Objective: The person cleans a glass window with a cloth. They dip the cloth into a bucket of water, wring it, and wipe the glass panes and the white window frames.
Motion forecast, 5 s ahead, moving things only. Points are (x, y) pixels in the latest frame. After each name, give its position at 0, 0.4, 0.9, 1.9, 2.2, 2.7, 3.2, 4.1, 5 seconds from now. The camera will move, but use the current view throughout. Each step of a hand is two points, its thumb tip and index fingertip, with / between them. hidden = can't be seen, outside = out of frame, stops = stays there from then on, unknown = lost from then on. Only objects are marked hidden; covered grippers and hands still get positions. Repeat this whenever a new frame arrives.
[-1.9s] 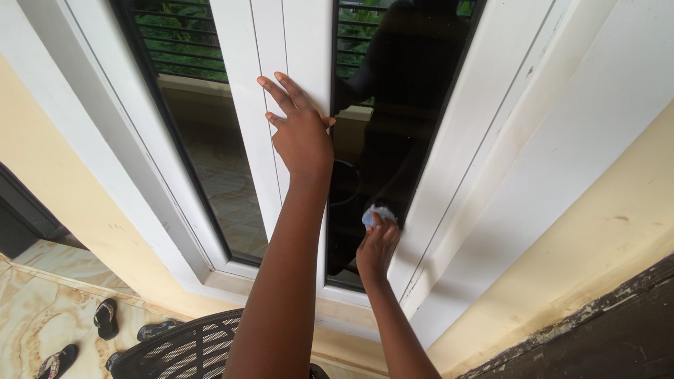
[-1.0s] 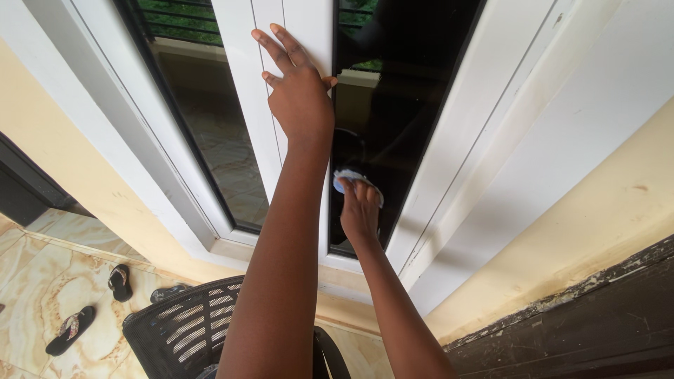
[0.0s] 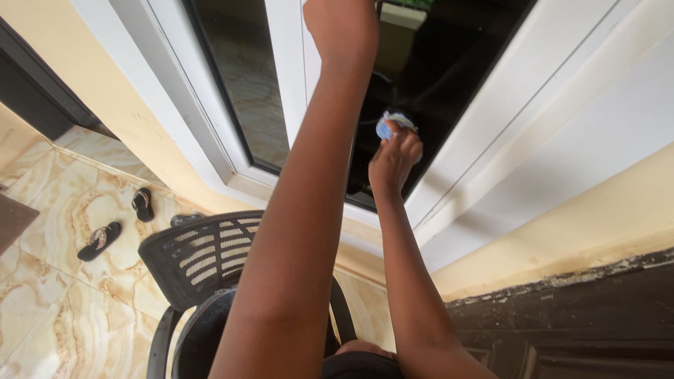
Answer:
small blue cleaning cloth: (394, 126) outside (431, 106) (491, 96) (444, 106) (365, 90) (402, 156) (422, 124) (400, 253)
left hand: outside/(361, 2) outside outside outside outside outside outside outside (351, 96)/(324, 66)
right hand: (385, 141)/(390, 119) (455, 9)/outside (434, 105)/(454, 89) (504, 88)/(542, 64) (450, 104)/(464, 88) (339, 86)/(368, 68) (400, 155)/(406, 138) (416, 126)/(432, 107) (400, 265)/(406, 247)

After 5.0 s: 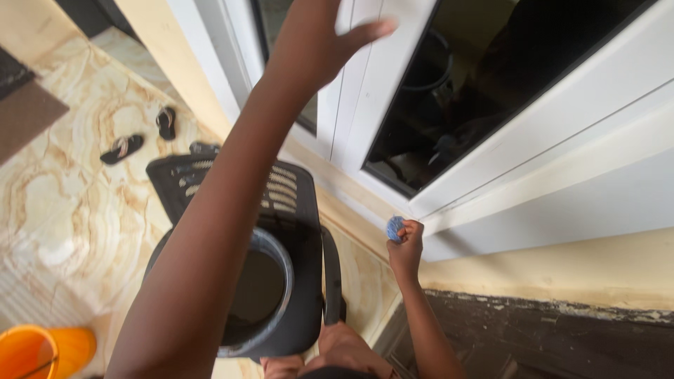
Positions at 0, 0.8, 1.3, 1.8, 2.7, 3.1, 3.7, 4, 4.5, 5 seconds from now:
small blue cleaning cloth: (396, 228) (236, 272) (236, 272) (236, 272) hidden hidden (230, 264) (226, 259) (212, 255) (207, 257)
left hand: (388, 31)/outside outside (145, 368)/(132, 355) (175, 333)/(153, 307) (174, 328)/(172, 315) (175, 322)/(170, 308) (168, 322)/(162, 309) (169, 321)/(165, 310) stops
right hand: (392, 243)/(404, 226) (255, 246)/(258, 229) (240, 281)/(238, 277) (235, 283)/(237, 284) (241, 256)/(238, 255) (235, 294)/(231, 294) (208, 259)/(211, 258) (201, 265)/(204, 255) (189, 261)/(181, 247) (170, 245)/(186, 256)

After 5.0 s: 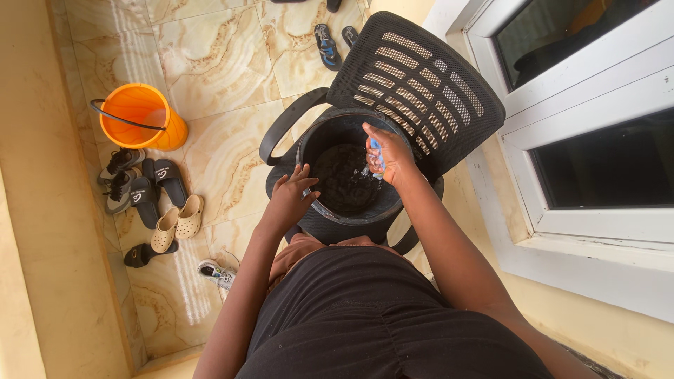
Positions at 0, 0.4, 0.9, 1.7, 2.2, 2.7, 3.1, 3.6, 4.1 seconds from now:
small blue cleaning cloth: (376, 153) (371, 146) (370, 147) (362, 150) (372, 140) (372, 140) (377, 146) stops
left hand: (318, 195)/(316, 181) (317, 198)/(316, 184) (316, 196)/(315, 182) (319, 197)/(317, 182) (320, 195)/(317, 181) (321, 193)/(314, 172) (321, 194)/(314, 171) stops
right hand: (366, 123)/(374, 145) (358, 116)/(377, 144) (358, 117)/(373, 142) (360, 124)/(350, 128) (378, 124)/(367, 134) (370, 139)/(352, 126) (372, 110)/(372, 127) (388, 92)/(386, 131) (387, 89)/(384, 130)

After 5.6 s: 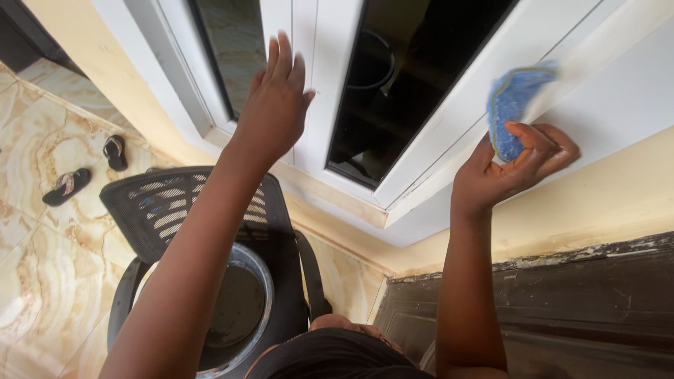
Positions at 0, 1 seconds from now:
small blue cleaning cloth: (513, 108) (556, 27)
left hand: (313, 92)/(298, 51) (327, 25)/outside
right hand: (501, 134)/(511, 126) (491, 30)/(593, 11)

